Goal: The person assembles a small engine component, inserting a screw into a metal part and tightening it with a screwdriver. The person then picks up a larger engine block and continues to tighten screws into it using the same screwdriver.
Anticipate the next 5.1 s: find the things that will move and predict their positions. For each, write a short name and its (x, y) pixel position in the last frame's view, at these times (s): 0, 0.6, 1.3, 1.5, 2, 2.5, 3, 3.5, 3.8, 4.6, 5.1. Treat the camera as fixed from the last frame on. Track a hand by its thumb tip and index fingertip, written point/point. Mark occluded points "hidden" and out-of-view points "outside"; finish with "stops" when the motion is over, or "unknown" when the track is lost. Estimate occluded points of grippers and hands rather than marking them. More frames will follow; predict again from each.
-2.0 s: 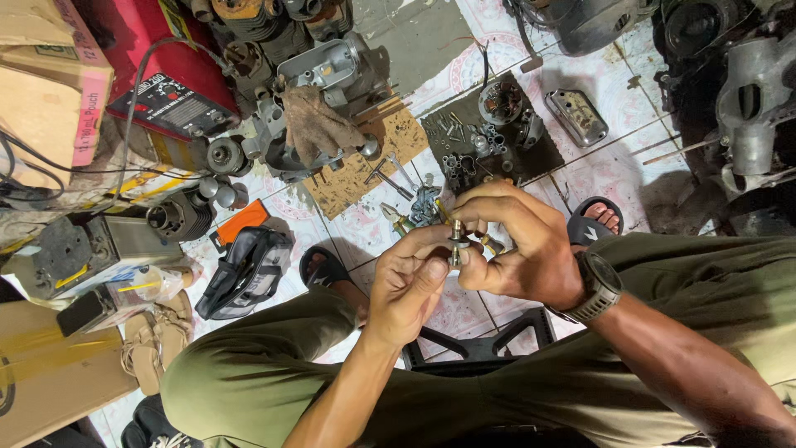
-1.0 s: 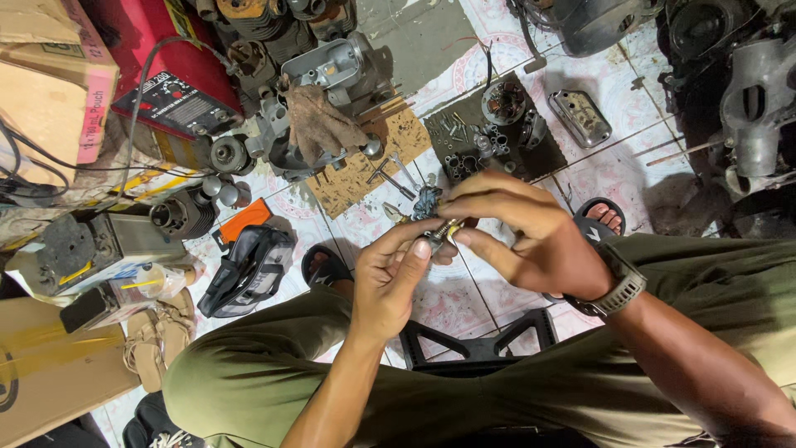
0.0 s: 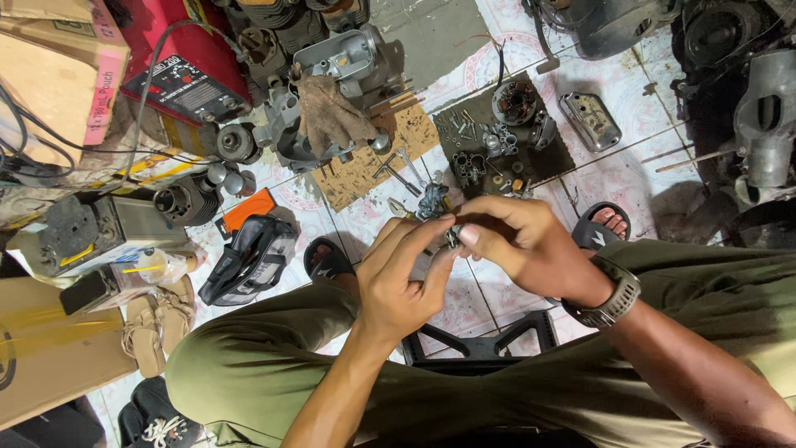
small brass plunger valve with metal nut: (451, 236) (456, 241) (451, 238) (442, 232) (441, 229) (451, 223) (444, 218) (444, 226) stops
left hand: (457, 238)/(453, 219) (458, 241)/(462, 225) (455, 239)/(457, 219) (447, 234)/(448, 211) (438, 238)/(437, 213) (445, 234)/(448, 214) (432, 228)/(436, 204) (447, 233)/(437, 205) (444, 236)/(439, 224) (437, 235)/(428, 226) (439, 236)/(435, 227)
right hand: (465, 226)/(447, 216) (465, 232)/(454, 224) (461, 233)/(452, 215) (460, 235)/(455, 211) (463, 236)/(464, 198) (453, 232)/(468, 197) (475, 222)/(466, 191) (470, 222)/(463, 213) (468, 227)/(460, 221) (473, 228)/(467, 196) (463, 239)/(453, 218)

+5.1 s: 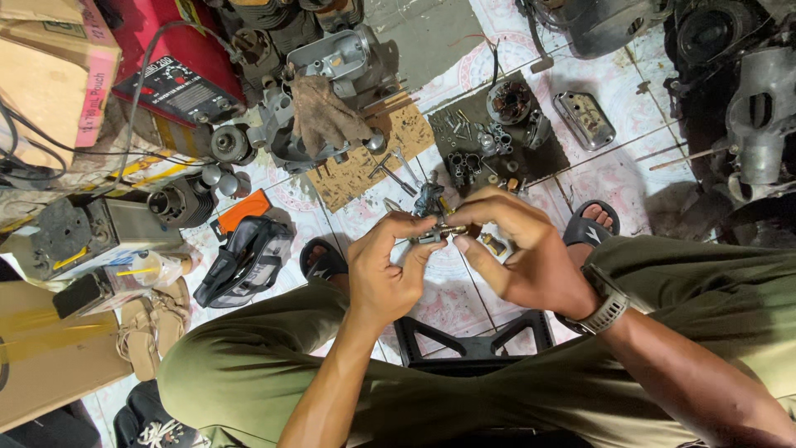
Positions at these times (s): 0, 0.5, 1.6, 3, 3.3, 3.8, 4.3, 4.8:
small brass plunger valve with metal nut: (439, 231) (432, 228) (446, 236) (444, 247) (448, 245) (458, 240) (457, 237) (447, 237)
left hand: (433, 236)/(429, 227) (435, 236)/(425, 212) (438, 242)/(440, 230) (453, 253)/(436, 231) (445, 249)/(439, 233) (447, 247)/(444, 243) (456, 244)/(443, 209) (442, 242)/(441, 218)
right hand: (457, 239)/(446, 219) (450, 249)/(448, 214) (457, 246)/(446, 219) (466, 243)/(474, 241) (470, 243)/(477, 238) (471, 239)/(478, 239) (468, 236)/(461, 213) (452, 243)/(446, 219)

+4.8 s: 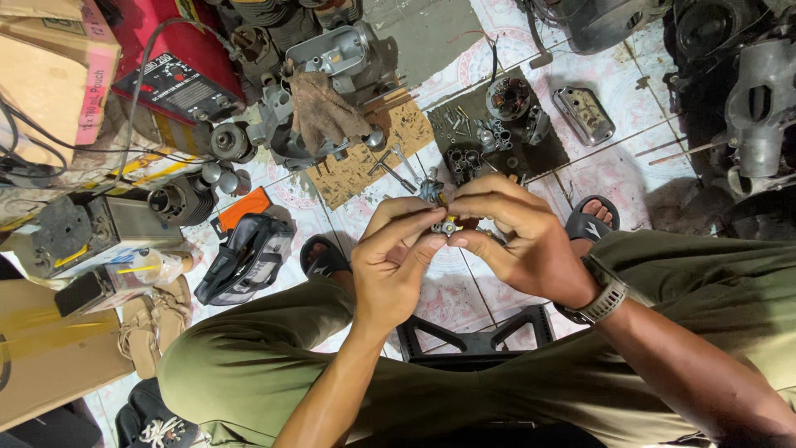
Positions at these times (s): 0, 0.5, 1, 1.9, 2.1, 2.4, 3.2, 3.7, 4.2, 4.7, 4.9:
small brass plunger valve with metal nut: (445, 228) (450, 226) (451, 238) (449, 240) (449, 238) (448, 233) (437, 217) (441, 226) (407, 212) (399, 192) (405, 194)
left hand: (440, 233)/(439, 209) (444, 243)/(439, 211) (446, 242)/(445, 225) (445, 241)/(443, 233) (444, 237)/(441, 230) (442, 234)/(441, 226) (421, 224)/(420, 206) (437, 237)/(430, 216) (408, 217)/(399, 190) (396, 200)/(391, 175) (409, 199)/(406, 178)
right hand: (451, 233)/(444, 209) (461, 232)/(452, 217) (461, 242)/(454, 231) (457, 245)/(450, 227) (456, 238)/(448, 224) (458, 233)/(451, 217) (456, 222)/(452, 215) (455, 230)/(452, 223) (521, 159)/(500, 167) (530, 134)/(521, 122) (551, 124)/(543, 112)

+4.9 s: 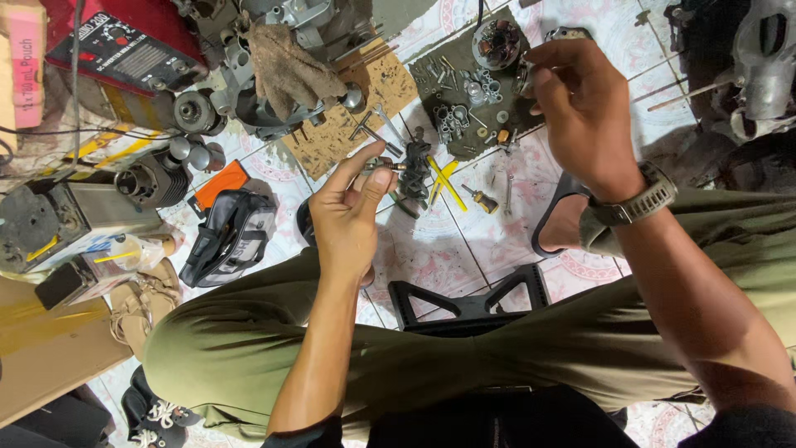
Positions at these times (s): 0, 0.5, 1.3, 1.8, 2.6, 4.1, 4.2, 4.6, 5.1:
small brass plunger valve with metal nut: (382, 165) (403, 144) (484, 181) (552, 97) (599, 41) (471, 199) (472, 200) (472, 194) (451, 207)
gray metal carburetor body: (451, 122) (451, 122) (451, 122) (455, 116) (464, 98) (375, 216) (375, 216) (376, 210) (370, 200)
left hand: (386, 171)/(381, 147) (397, 141)/(403, 126) (475, 176)/(468, 173) (448, 144)/(434, 100) (465, 127)/(451, 74) (396, 264)/(346, 171) (396, 268)/(347, 174) (379, 262)/(349, 182) (344, 229)/(347, 177)
right hand: (543, 73)/(534, 59) (583, 74)/(569, 67) (506, 182)/(500, 176) (558, 109)/(558, 93) (609, 49)/(603, 35) (480, 224)/(474, 192) (483, 224)/(476, 194) (480, 220)/(476, 181) (466, 231)/(460, 191)

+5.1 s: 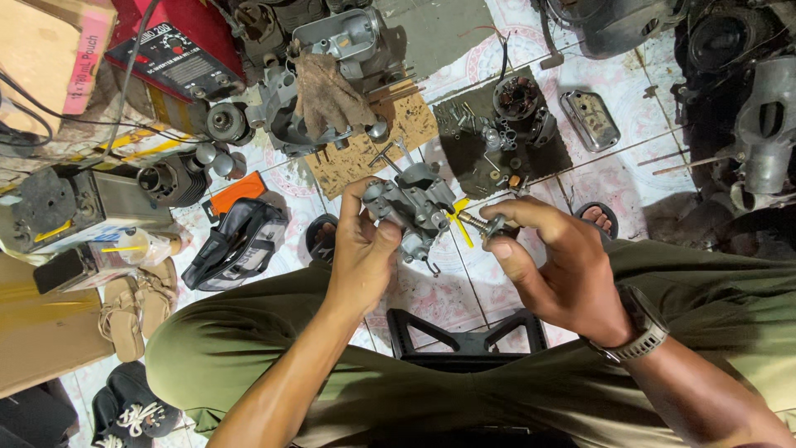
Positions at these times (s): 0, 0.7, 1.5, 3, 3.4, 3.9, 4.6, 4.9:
small brass plunger valve with metal nut: (488, 225) (484, 231) (481, 227) (473, 226) (469, 228) (469, 230) (479, 228) (477, 225)
gray metal carburetor body: (410, 212) (417, 223) (401, 214) (408, 230) (413, 234) (420, 239) stops
left hand: (387, 233)/(387, 191) (373, 202)/(414, 206) (382, 215)/(377, 194) (444, 280)/(378, 225) (451, 291)/(363, 185) (465, 291)/(396, 195) (461, 283)/(393, 194) (462, 282)/(390, 200)
right hand: (500, 248)/(497, 212) (496, 254)/(492, 218) (487, 248)/(485, 213) (475, 249)/(477, 212) (475, 246)/(475, 214) (476, 249)/(492, 237) (475, 252)/(479, 212) (475, 249)/(481, 211)

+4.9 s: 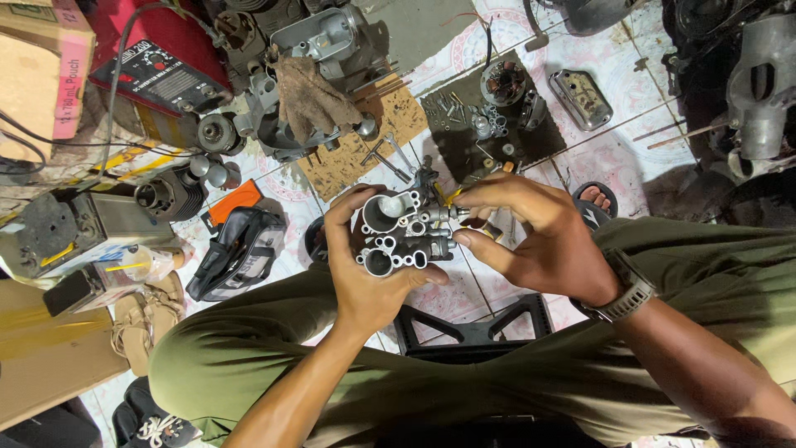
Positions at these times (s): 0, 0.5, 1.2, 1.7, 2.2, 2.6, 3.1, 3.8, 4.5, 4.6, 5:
small brass plunger valve with metal nut: (455, 214) (451, 217) (452, 215) (456, 213) (451, 218) (452, 221) (457, 224) (431, 197) (446, 183) (449, 184) (450, 192)
gray metal carburetor body: (399, 233) (410, 237) (407, 232) (416, 232) (416, 242) (416, 246) (416, 241) (401, 205) (424, 184) (428, 183) (429, 191)
left hand: (446, 273)/(368, 196) (457, 276)/(374, 205) (450, 266)/(387, 198) (407, 242)/(402, 195) (401, 229)/(406, 209) (402, 230)/(408, 211) (407, 251)/(412, 196) (401, 220)/(371, 180) (445, 202)/(417, 164) (449, 201)/(419, 163) (445, 207)/(420, 165)
right hand: (456, 238)/(458, 200) (461, 226)/(461, 207) (461, 230)/(456, 204) (470, 229)/(458, 200) (467, 230)/(454, 204) (461, 235)/(452, 209) (465, 238)/(453, 215) (512, 119)/(499, 111) (502, 188)/(496, 186) (494, 198)/(489, 195) (480, 203)/(477, 198)

